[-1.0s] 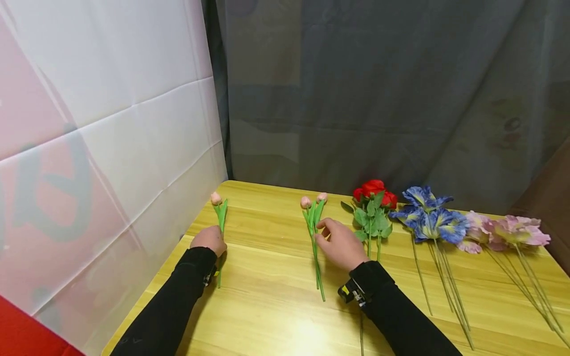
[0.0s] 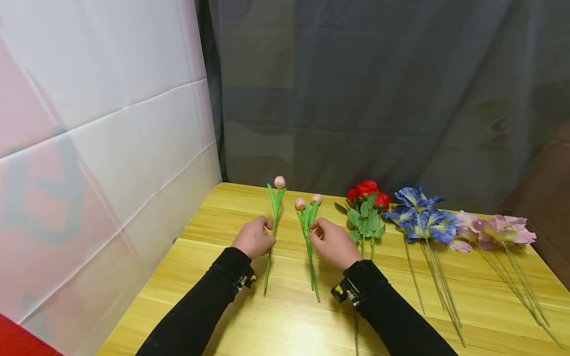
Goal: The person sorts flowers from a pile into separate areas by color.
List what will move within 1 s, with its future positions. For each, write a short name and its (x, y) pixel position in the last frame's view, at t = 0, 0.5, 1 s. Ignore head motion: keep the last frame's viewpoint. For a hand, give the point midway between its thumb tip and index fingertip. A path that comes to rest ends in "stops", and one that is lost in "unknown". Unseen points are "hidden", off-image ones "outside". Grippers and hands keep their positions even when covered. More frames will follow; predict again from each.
pink artificial tulip: (273, 229) (307, 236) (311, 234)
left hand: (278, 236) (311, 243) (313, 240)

